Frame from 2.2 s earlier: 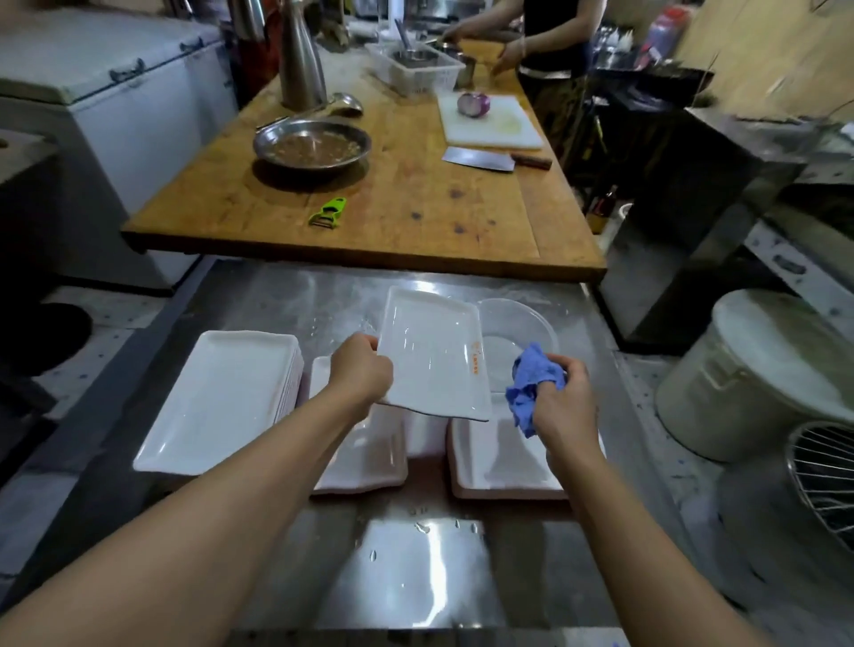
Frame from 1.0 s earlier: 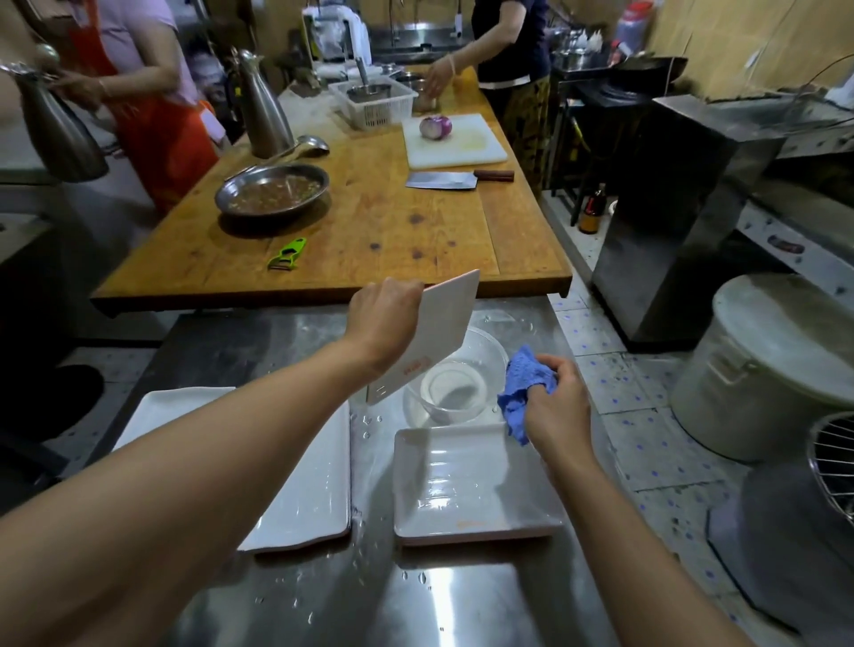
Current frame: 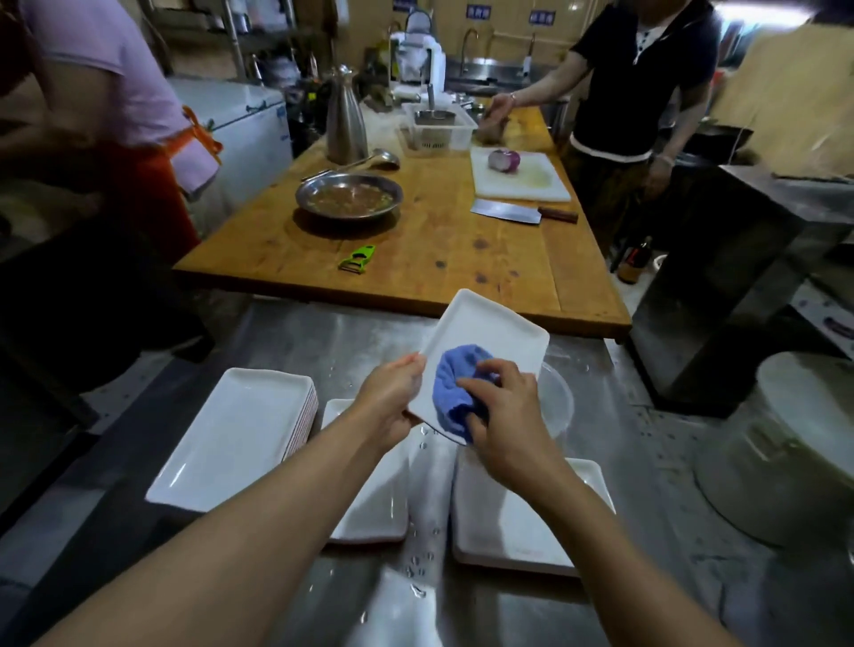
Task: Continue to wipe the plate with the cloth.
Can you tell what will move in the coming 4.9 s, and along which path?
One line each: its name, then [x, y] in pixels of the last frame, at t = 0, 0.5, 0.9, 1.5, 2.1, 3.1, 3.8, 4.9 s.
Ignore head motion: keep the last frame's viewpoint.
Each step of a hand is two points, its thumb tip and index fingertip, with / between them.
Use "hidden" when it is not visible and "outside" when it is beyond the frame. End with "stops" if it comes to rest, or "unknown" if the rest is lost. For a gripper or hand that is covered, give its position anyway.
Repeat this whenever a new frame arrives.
blue cloth: [459, 384] [423, 349] [460, 333] [463, 413] [440, 366] [423, 437] [423, 437] [382, 382]
white rectangular plate with red underside: [480, 363] [453, 379] [448, 400] [456, 375] [455, 376] [419, 371] [470, 372] [440, 454]
left hand: [424, 360]/[438, 358] [393, 360]/[419, 363] [385, 373]/[411, 369] [401, 365]/[417, 363] [393, 361]/[408, 357] [371, 375]/[380, 370] [405, 370]/[425, 375] [366, 371]/[396, 396]
right hand: [469, 403]/[456, 378] [424, 371]/[418, 344] [454, 344]/[455, 322] [465, 426]/[458, 425] [437, 381]/[429, 339] [445, 464]/[426, 456] [439, 442]/[431, 445] [387, 381]/[373, 333]

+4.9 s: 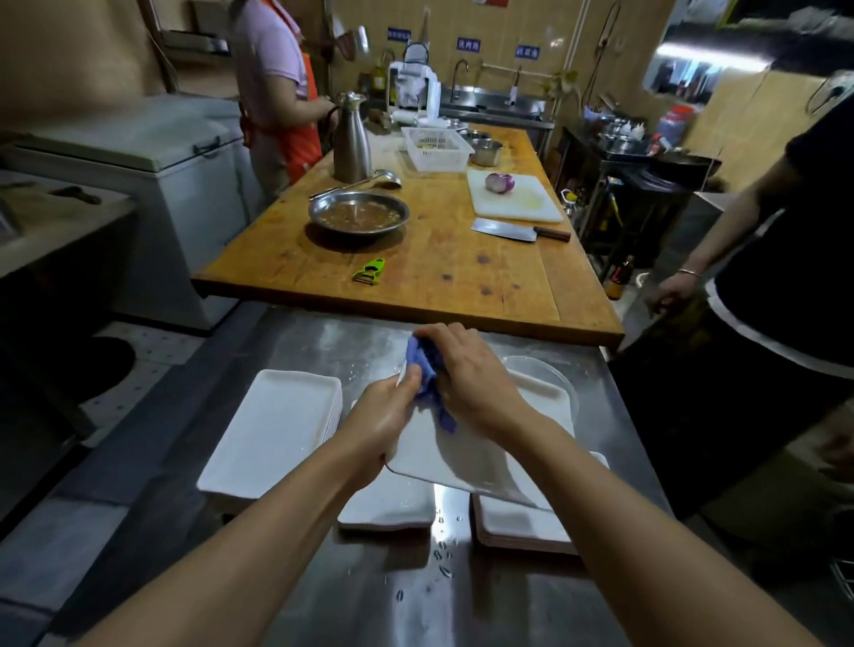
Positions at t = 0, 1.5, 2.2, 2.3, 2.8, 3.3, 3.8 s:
blue cloth: [426, 374] [572, 354] [514, 427] [493, 425] [453, 364] [500, 363] [527, 474]
white rectangular plate with red underside: [480, 434] [487, 348] [449, 368] [451, 368] [474, 411] [479, 409] [469, 398]
left hand: [414, 363]/[440, 384] [418, 347]/[398, 381] [422, 361]/[437, 345] [428, 363]/[441, 342] [447, 392]/[462, 362] [446, 400]/[459, 375] [452, 394]/[455, 378]
right hand: [430, 372]/[417, 330] [581, 356]/[589, 345] [521, 430]/[511, 392] [499, 434]/[484, 393] [468, 360]/[444, 318] [514, 350]/[506, 320] [538, 475]/[526, 434]

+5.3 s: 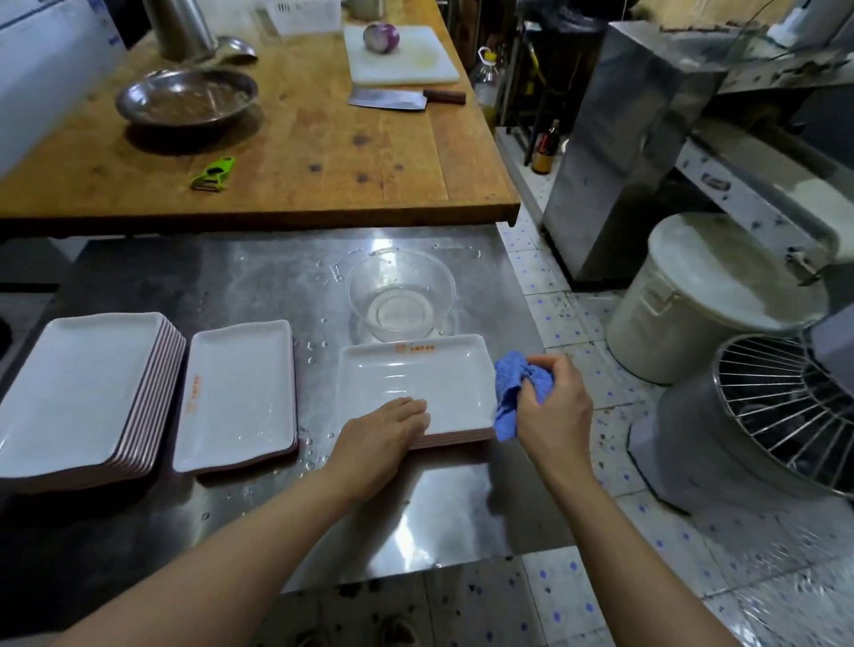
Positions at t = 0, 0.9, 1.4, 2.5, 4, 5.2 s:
blue cloth: [515, 390] [286, 386] [282, 398] [387, 308] [436, 294] [216, 273]
white rectangular plate with red underside: [239, 394] [233, 394] [232, 391] [266, 304] [350, 252] [215, 326]
left hand: [418, 426]/[425, 425] [196, 459]/[175, 428] [192, 446]/[177, 432] [202, 345]/[221, 328] [265, 236]/[288, 232] [154, 337]/[163, 332]
right hand: [526, 377]/[527, 367] [296, 376]/[285, 363] [297, 384]/[282, 375] [397, 295]/[395, 283] [446, 279]/[449, 264] [220, 291]/[218, 272]

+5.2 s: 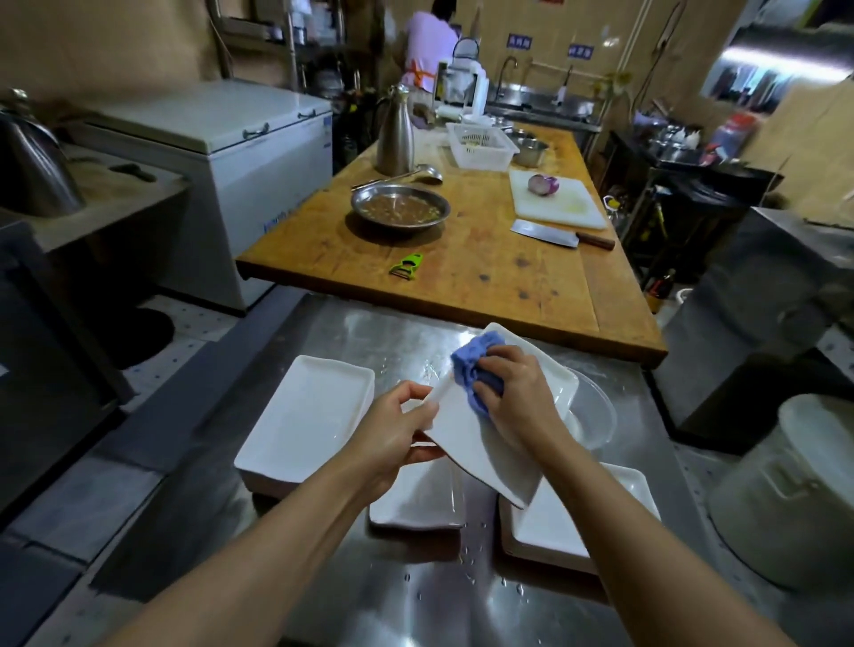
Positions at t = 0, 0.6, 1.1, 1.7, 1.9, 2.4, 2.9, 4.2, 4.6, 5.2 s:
blue cloth: [475, 365] [515, 371] [487, 423] [512, 427] [492, 430] [488, 407] [453, 410] [532, 361] [553, 383] [579, 413]
white rectangular plate with red underside: [496, 414] [474, 414] [483, 388] [480, 389] [485, 385] [496, 410] [483, 402] [495, 433] [513, 401] [507, 403]
left hand: [434, 405]/[444, 404] [409, 425]/[419, 406] [420, 420]/[422, 393] [452, 392]/[470, 397] [450, 378]/[475, 388] [453, 398]/[479, 401] [434, 377]/[467, 380] [452, 411]/[476, 409] [467, 403]/[484, 390] [458, 335]/[444, 347]
right hand: [477, 380]/[473, 364] [531, 367]/[527, 368] [489, 426]/[493, 425] [563, 455]/[536, 447] [533, 469]/[509, 450] [502, 422]/[493, 406] [464, 429]/[443, 408] [551, 363]/[548, 351] [557, 388]/[573, 373] [602, 423]/[589, 412]

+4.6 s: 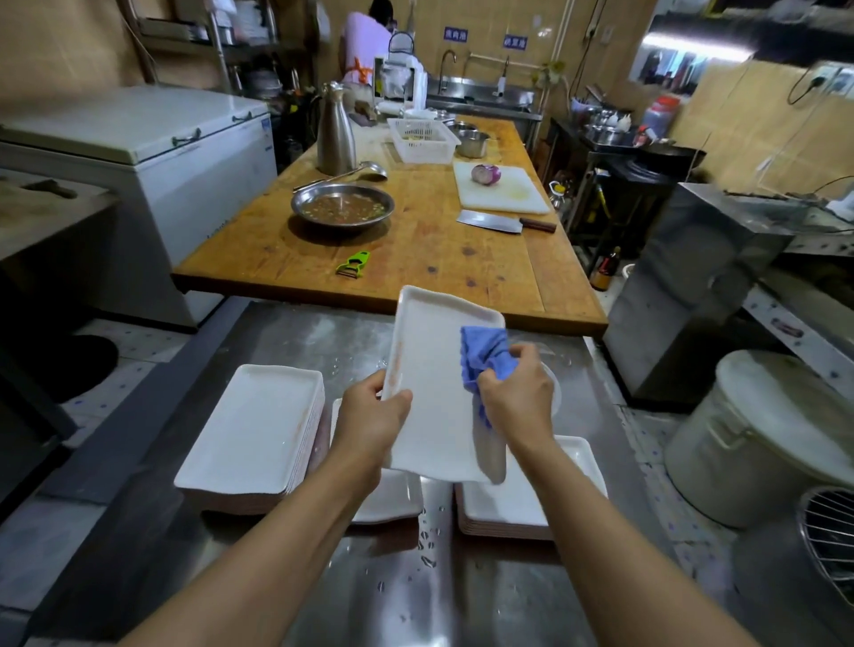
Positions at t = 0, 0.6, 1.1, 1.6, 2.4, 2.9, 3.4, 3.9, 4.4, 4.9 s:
blue cloth: [486, 363] [511, 389] [502, 376] [506, 393] [523, 403] [452, 439] [424, 380] [506, 456] [635, 459] [672, 496]
white rectangular plate with red underside: [446, 384] [442, 387] [434, 405] [423, 389] [433, 387] [429, 402] [444, 444] [439, 418] [525, 429] [533, 468]
left hand: [401, 392]/[417, 377] [388, 326]/[378, 340] [367, 354]/[376, 378] [352, 367]/[348, 382] [373, 357]/[395, 367] [376, 352]/[399, 352] [402, 370]/[427, 368] [393, 352]/[412, 349] [568, 423]/[572, 406] [586, 550]/[581, 516]
right hand: [490, 368]/[505, 352] [533, 395]/[520, 387] [513, 382]/[515, 364] [513, 408]/[512, 404] [525, 407]/[521, 389] [470, 450]/[441, 405] [437, 359]/[422, 336] [523, 445]/[506, 435] [658, 456]/[657, 450] [695, 494]/[697, 487]

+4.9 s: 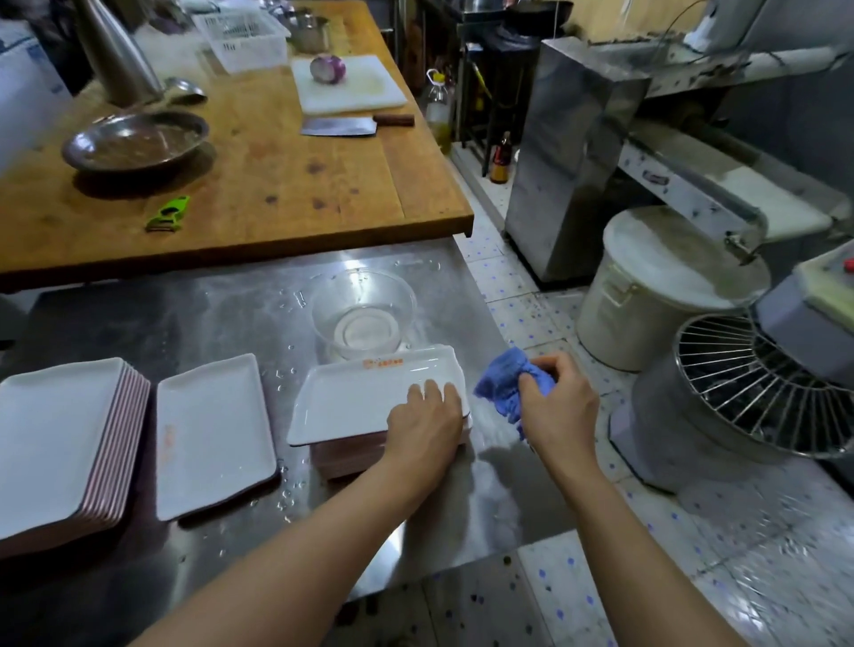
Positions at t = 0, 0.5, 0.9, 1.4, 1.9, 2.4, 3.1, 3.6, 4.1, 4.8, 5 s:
blue cloth: [508, 382] [520, 384] [483, 375] [304, 395] [247, 431] [247, 432] [286, 378] [368, 317] [404, 303] [344, 278] [267, 294]
white rectangular plate with red underside: [213, 434] [213, 434] [213, 434] [213, 434] [223, 426] [216, 431] [207, 397] [265, 321] [301, 294] [278, 301] [259, 297]
left hand: [439, 459]/[431, 427] [451, 415]/[446, 380] [438, 419]/[414, 367] [218, 472]/[173, 442] [177, 486]/[164, 482] [156, 493]/[146, 482] [139, 455]/[139, 455] [181, 331]/[188, 330] [234, 249]/[251, 239] [195, 312]/[195, 307] [188, 330]/[180, 321]
right hand: [528, 373]/[529, 366] [536, 375]/[538, 369] [500, 362]/[499, 357] [318, 374]/[313, 373] [265, 410]/[255, 410] [265, 408]/[253, 409] [303, 354]/[295, 353] [386, 292]/[380, 294] [422, 283]/[418, 283] [363, 256]/[354, 254] [276, 267]/[270, 265]

